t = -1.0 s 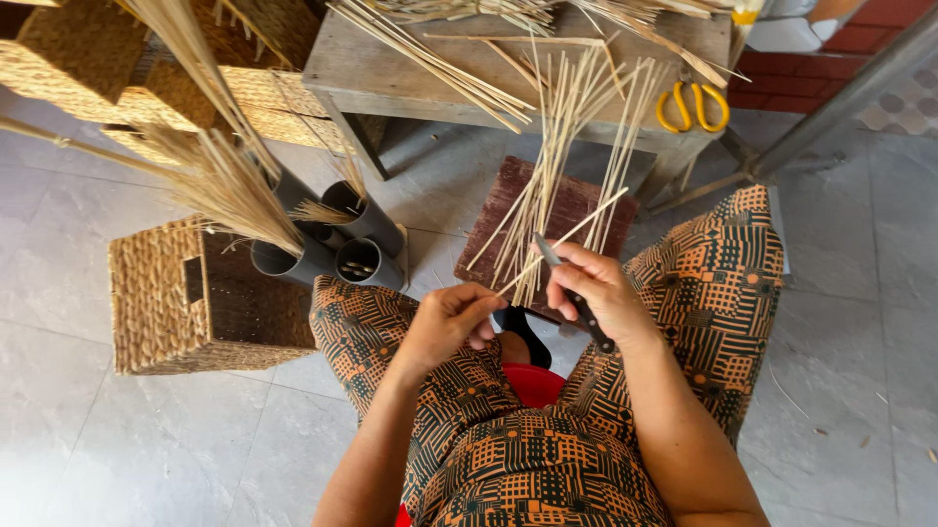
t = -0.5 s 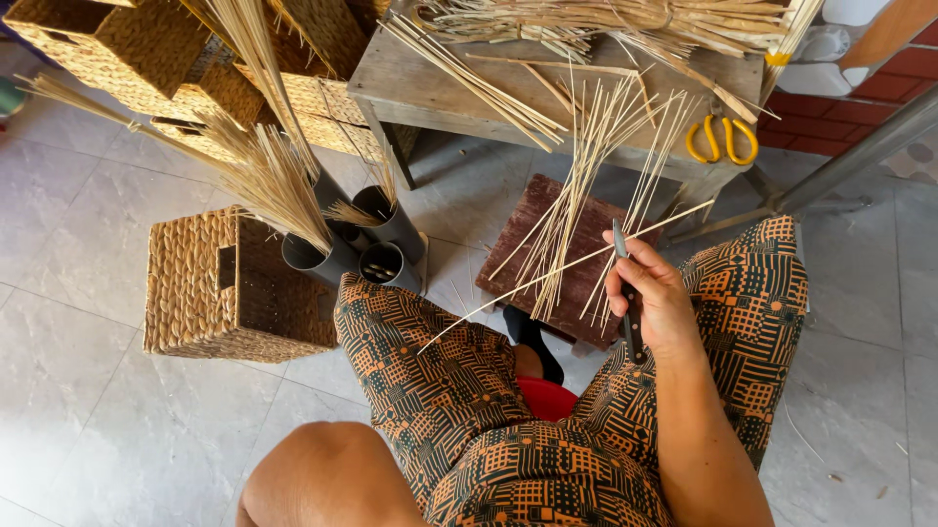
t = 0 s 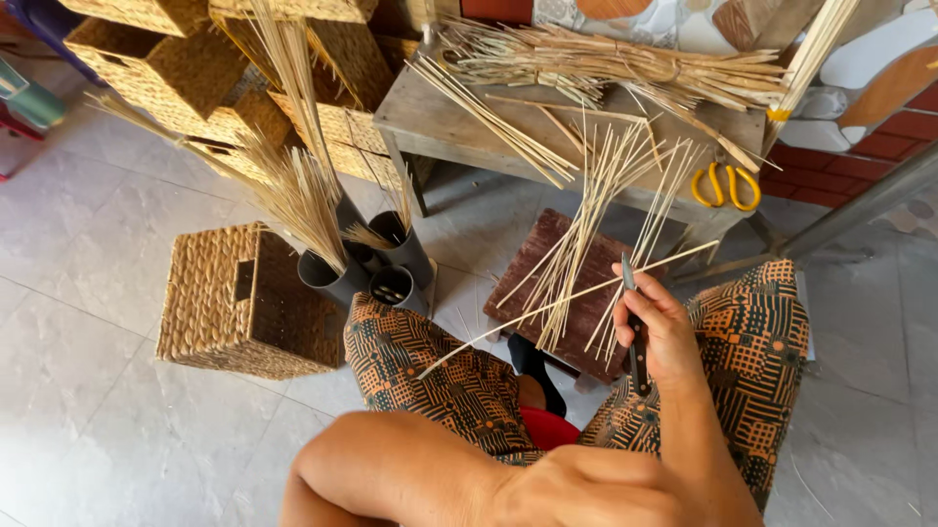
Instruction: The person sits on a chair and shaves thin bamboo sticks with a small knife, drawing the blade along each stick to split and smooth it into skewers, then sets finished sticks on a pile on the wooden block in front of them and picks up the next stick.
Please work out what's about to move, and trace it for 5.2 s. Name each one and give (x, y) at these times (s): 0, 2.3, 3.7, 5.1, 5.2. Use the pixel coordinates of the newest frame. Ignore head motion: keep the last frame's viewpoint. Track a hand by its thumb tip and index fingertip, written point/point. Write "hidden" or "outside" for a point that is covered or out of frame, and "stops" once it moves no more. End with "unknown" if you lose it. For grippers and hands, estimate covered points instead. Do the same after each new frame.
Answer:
small black-handled knife: (635, 324) (625, 325) (687, 312) (643, 329) (641, 330)
thin bamboo stick: (564, 299) (560, 304) (525, 312) (469, 313) (464, 313)
left hand: outside/(661, 524) outside (486, 332)/(493, 330) (468, 315)/(470, 304) (465, 315)/(468, 302)
right hand: (629, 294)/(616, 269) (620, 296)/(607, 272) (702, 284)/(695, 254) (631, 318)/(626, 279) (629, 321)/(624, 277)

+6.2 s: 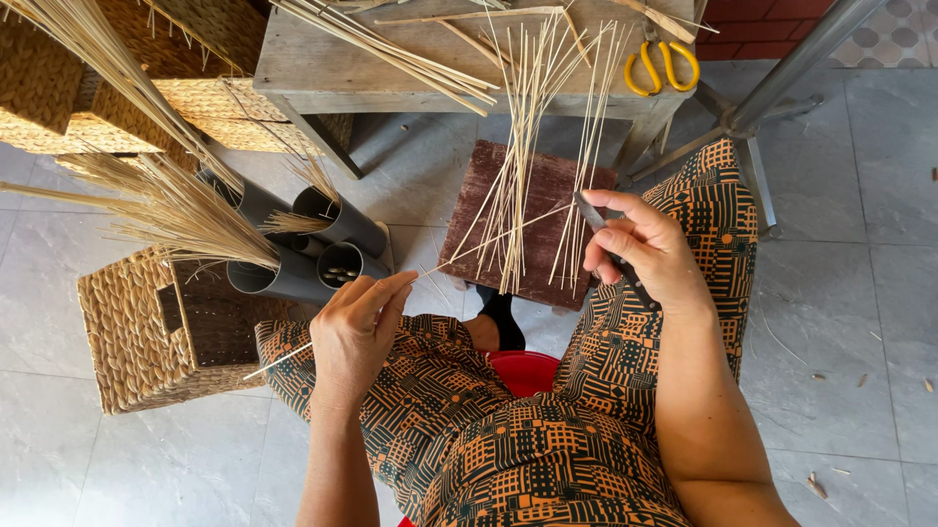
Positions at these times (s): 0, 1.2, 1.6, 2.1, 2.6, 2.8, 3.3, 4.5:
small black-handled knife: (614, 250) (667, 219) (555, 278) (628, 234) (545, 282) (573, 264) (621, 238) (554, 284)
thin bamboo stick: (407, 283) (425, 272) (484, 272) (477, 274) (490, 267) (488, 271) (466, 270) (486, 270)
left hand: (410, 287)/(409, 273) (412, 285)/(414, 274) (461, 298)/(468, 291) (448, 298)/(459, 297) (466, 294)/(475, 292) (461, 298)/(471, 295) (447, 291)/(459, 288) (468, 293)/(474, 289)
right hand: (599, 234)/(585, 195) (678, 192)/(698, 137) (539, 270)/(518, 232) (626, 205)/(617, 171) (526, 266)/(506, 235) (557, 242)/(536, 217) (617, 213)/(602, 175) (533, 271)/(510, 236)

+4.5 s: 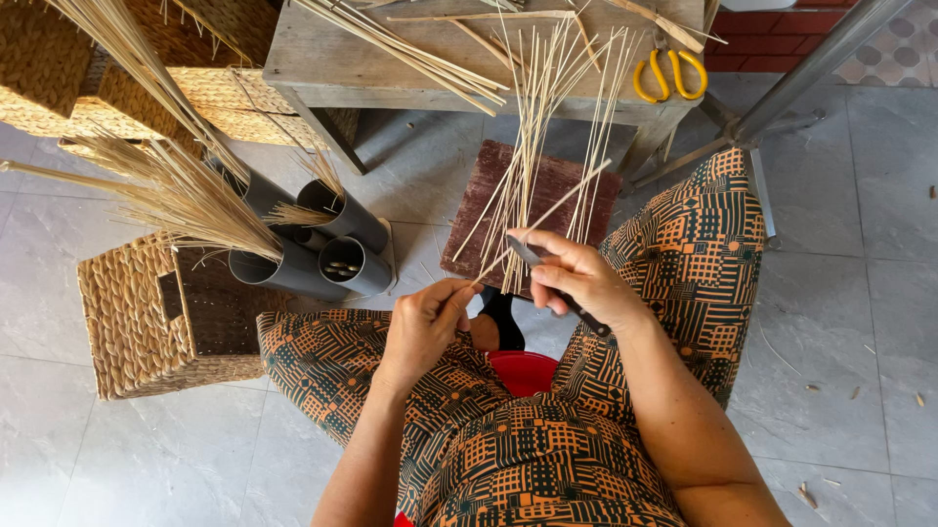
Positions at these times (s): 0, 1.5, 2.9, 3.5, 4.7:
small black-handled knife: (557, 285) (591, 256) (560, 279) (607, 190) (556, 207)
thin bamboo stick: (490, 269) (490, 276) (475, 268) (598, 160) hidden
left hand: (471, 291)/(477, 288) (464, 299)/(475, 310) (465, 286)/(480, 289) (474, 297)/(474, 278) (453, 315)/(460, 308)
right hand: (536, 272)/(515, 236) (580, 233)/(562, 206) (541, 258)/(521, 236) (590, 156)/(585, 160) (537, 171)/(533, 181)

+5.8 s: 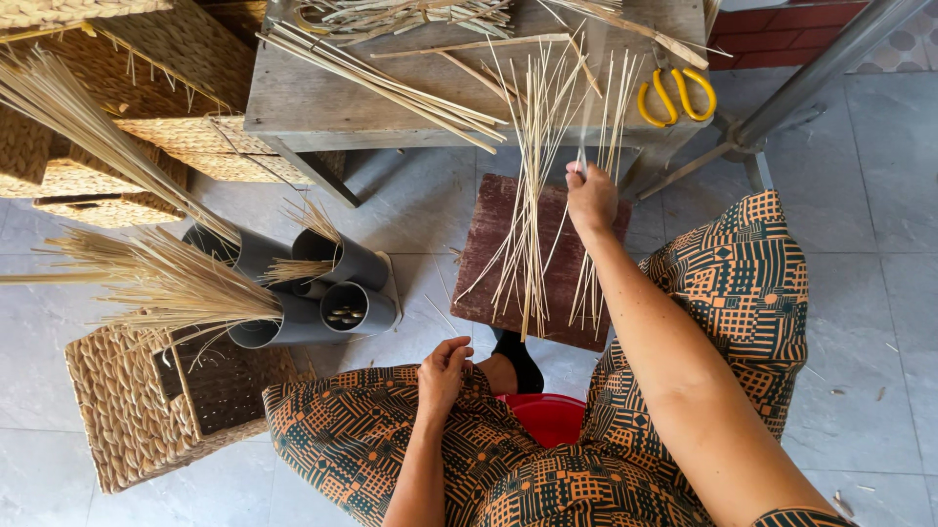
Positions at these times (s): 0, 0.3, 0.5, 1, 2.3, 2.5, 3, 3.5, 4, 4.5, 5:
small black-handled knife: (583, 183) (601, 166) (609, 151) (561, 271) (676, 229) (716, 214) (583, 304) (567, 315) (579, 284) (652, 242) (595, 294)
thin bamboo stick: (582, 146) (593, 134) (589, 128) (525, 226) (522, 291) (542, 280) (534, 271) (511, 295) (520, 268) (514, 293) (504, 271)
left hand: (463, 348)/(467, 339) (462, 348)/(466, 338) (464, 340)/(470, 332) (516, 302)/(527, 292) (465, 344)/(472, 341) (466, 340)/(463, 333) (497, 340)/(493, 325) (489, 331)/(494, 325) (481, 334)/(488, 335) (462, 345)/(469, 348) (465, 331)/(470, 333)
right hand: (567, 164)/(568, 158) (584, 147)/(582, 140) (582, 141)/(579, 132) (513, 260)/(509, 256) (678, 173)/(653, 163) (732, 157)/(709, 140) (547, 276)/(518, 262) (529, 292)/(502, 274) (549, 248)/(528, 232) (638, 198)/(624, 172) (567, 270)/(542, 237)

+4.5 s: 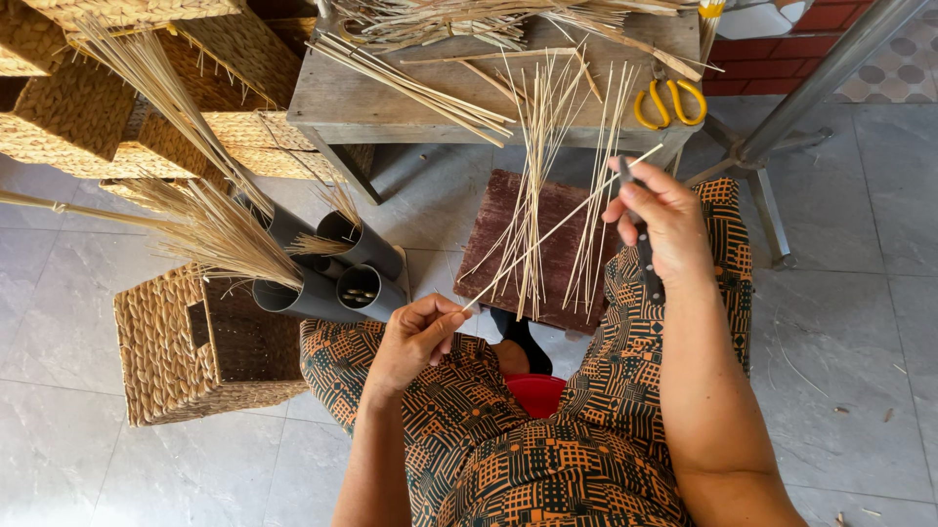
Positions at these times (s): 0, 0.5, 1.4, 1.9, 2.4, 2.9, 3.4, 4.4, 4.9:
small black-handled knife: (639, 228) (585, 273) (631, 238) (586, 278) (570, 278) (630, 245) (582, 286) (630, 244) (578, 283)
thin bamboo stick: (510, 268) (503, 250) (500, 267) (488, 253) (517, 255) (499, 269) (492, 257) (493, 272) (487, 259)
left hand: (460, 313)/(466, 318) (463, 302)/(469, 306) (449, 311)/(454, 317) (452, 298)/(458, 303) (468, 309)/(474, 310) (442, 311)/(447, 316) (454, 303)/(458, 308) (441, 310)/(446, 315) (451, 302)/(455, 307)
right hand: (626, 186)/(616, 164) (559, 249)/(539, 220) (618, 196)/(606, 176) (558, 244)/(539, 218) (544, 250)/(525, 235) (620, 206)/(609, 184) (549, 260)/(530, 226) (620, 203)/(609, 184) (553, 255)/(534, 224)

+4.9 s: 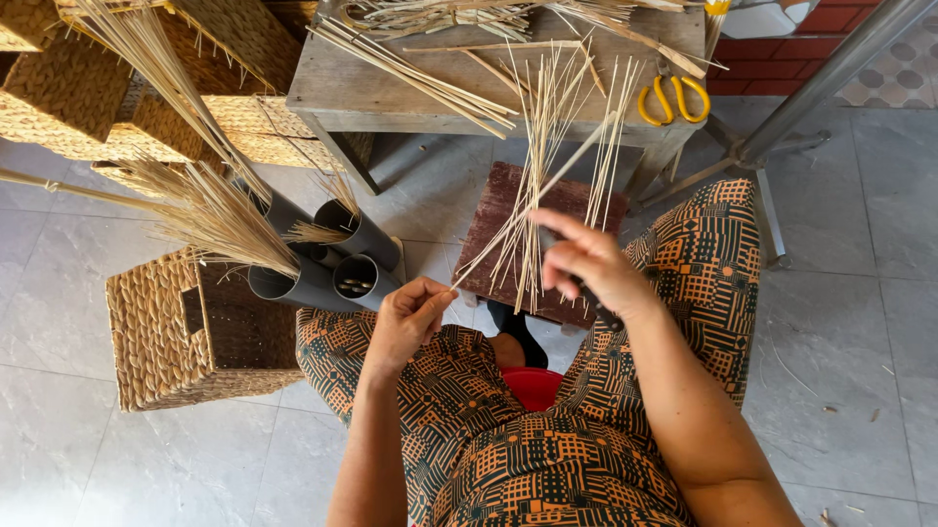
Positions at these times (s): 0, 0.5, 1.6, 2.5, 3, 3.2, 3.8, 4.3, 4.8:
small black-handled knife: (577, 278) (584, 265) (583, 297) (599, 260) (601, 259) (567, 295) (619, 262) (668, 243) (546, 306)
thin bamboo stick: (487, 252) (504, 258) (348, 183) (520, 239) (535, 242) (531, 254) (512, 276) (477, 270) (517, 262)
left hand: (449, 294)/(453, 299) (454, 300)/(458, 305) (415, 266)/(415, 255) (480, 258)/(477, 243) (499, 276)/(500, 268) (500, 292)/(501, 285) (467, 308)/(472, 303) (441, 298)/(446, 295) (479, 299)/(482, 295)
right hand: (553, 249)/(535, 217) (563, 231)/(546, 215) (555, 272)/(529, 261) (578, 234)/(558, 214) (573, 233)/(555, 210) (541, 267)/(521, 251) (606, 222)/(592, 199) (671, 197)/(667, 170) (519, 279)/(499, 257)

